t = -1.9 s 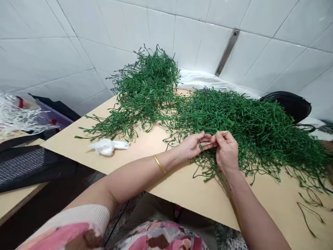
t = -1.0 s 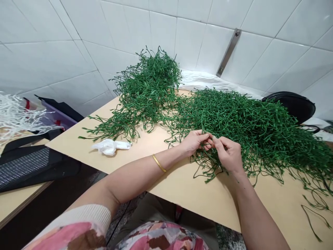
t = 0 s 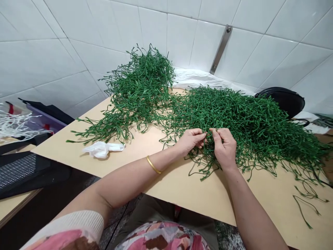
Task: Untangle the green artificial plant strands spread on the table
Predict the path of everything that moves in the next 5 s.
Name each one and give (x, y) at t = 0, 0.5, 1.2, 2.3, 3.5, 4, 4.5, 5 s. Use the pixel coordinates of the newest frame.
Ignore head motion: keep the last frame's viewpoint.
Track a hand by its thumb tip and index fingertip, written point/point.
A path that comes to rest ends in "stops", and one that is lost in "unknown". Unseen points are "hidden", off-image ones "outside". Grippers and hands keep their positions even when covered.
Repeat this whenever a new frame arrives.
left hand: (210, 135)/(204, 140) (204, 133)/(200, 132) (207, 136)/(200, 135) (208, 137)/(203, 135) (202, 130)/(206, 135) (208, 137)/(205, 142) (210, 135)/(203, 142) (208, 130)/(199, 136)
right hand: (215, 132)/(212, 138) (213, 132)/(211, 140) (203, 137)/(208, 132) (206, 136)/(208, 136) (207, 136)/(208, 138) (211, 134)/(213, 139) (216, 133)/(219, 139) (203, 138)/(206, 134)

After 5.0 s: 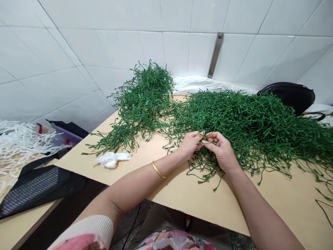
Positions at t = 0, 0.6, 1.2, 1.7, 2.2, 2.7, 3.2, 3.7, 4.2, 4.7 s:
left hand: (209, 133)/(201, 140) (210, 138)/(202, 140) (210, 139)/(203, 141) (205, 131)/(202, 135) (205, 133)/(201, 135) (206, 135)/(203, 135) (207, 137)/(203, 138) (206, 136)/(201, 135) (205, 135)/(200, 135) (202, 136)/(199, 134)
right hand: (204, 142)/(207, 136) (210, 136)/(215, 138) (212, 134)/(215, 139) (220, 139)/(221, 128) (217, 140)/(213, 135) (208, 136)/(206, 135) (210, 136)/(211, 142) (205, 139)/(206, 137) stops

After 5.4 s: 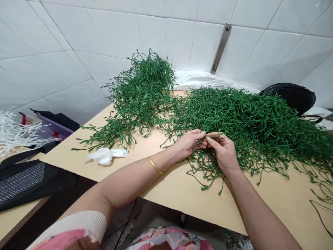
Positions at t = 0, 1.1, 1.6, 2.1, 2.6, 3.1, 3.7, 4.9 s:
left hand: (207, 134)/(202, 136) (201, 129)/(199, 131) (207, 133)/(203, 134) (207, 134)/(200, 137) (209, 136)/(202, 139) (203, 135)/(200, 136) (208, 140)/(206, 139) (201, 135)/(200, 136)
right hand: (208, 139)/(208, 136) (207, 138)/(209, 135) (209, 136)/(205, 137) (208, 138)/(206, 137) (208, 138)/(210, 140) (204, 141)/(202, 135) (209, 138)/(209, 140) (207, 143)/(199, 141)

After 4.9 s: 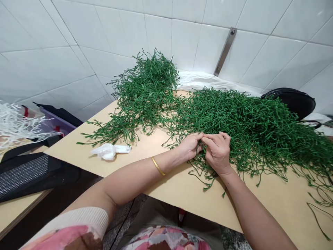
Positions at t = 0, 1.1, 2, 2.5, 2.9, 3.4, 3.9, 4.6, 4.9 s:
small bunch of green plant strands: (202, 142) (202, 144) (205, 142) (201, 143) (200, 144) (206, 140) (211, 142) stops
left hand: (203, 134)/(202, 136) (206, 139)/(207, 138) (208, 135)/(211, 137) (204, 135)/(205, 135) (204, 137)/(203, 135) (210, 136)/(204, 140) (214, 142)/(207, 143) (213, 135)/(210, 138) (214, 141)/(211, 140)
right hand: (209, 143)/(201, 141) (209, 142)/(205, 143) (213, 137)/(212, 137) (207, 141)/(206, 142) (205, 139)/(203, 140) (208, 139)/(209, 143) (214, 139)/(214, 142) (218, 133)/(221, 137) (219, 132)/(221, 136)

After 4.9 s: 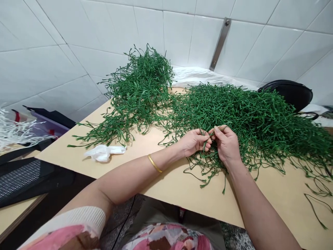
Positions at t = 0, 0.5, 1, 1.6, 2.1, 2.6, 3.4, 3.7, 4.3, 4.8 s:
small bunch of green plant strands: (206, 138) (203, 138) (202, 137) (203, 138) (203, 138) (201, 136) (206, 131) (200, 128) (209, 136) (206, 132)
left hand: (210, 137)/(207, 136) (207, 138)/(204, 135) (206, 133)/(199, 134) (207, 137)/(201, 137) (205, 139)/(204, 139) (205, 137)/(203, 141) (204, 122)/(204, 127) (200, 122)/(203, 126) (209, 130)/(211, 139) (206, 123)/(206, 134)
right hand: (215, 128)/(217, 132) (206, 133)/(206, 133) (207, 133)/(208, 130) (205, 134)/(209, 143) (205, 133)/(212, 143) (202, 132)/(209, 142) (219, 125)/(224, 140) (210, 134)/(214, 124) (215, 130)/(215, 134) (212, 131)/(205, 137)

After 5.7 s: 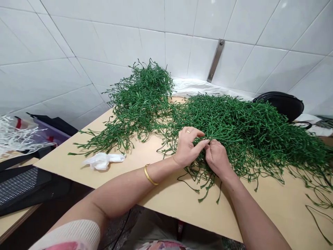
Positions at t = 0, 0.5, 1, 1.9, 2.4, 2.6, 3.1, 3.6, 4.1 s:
small bunch of green plant strands: (208, 142) (200, 140) (201, 141) (198, 77) (206, 131) (200, 126) (199, 131) (202, 144) (201, 144)
left hand: (207, 140)/(205, 139) (200, 133)/(194, 134) (200, 135)/(195, 134) (185, 73)/(193, 74) (204, 124)/(199, 121) (198, 121)/(195, 115) (199, 123)/(197, 119) (205, 136)/(200, 135) (204, 139)/(200, 137)
right hand: (207, 144)/(203, 149) (206, 142)/(205, 149) (211, 139)/(206, 139) (196, 197)/(190, 176) (186, 160)/(182, 146) (184, 164)/(181, 148) (175, 185)/(176, 175) (210, 138)/(204, 142) (208, 142)/(209, 140)

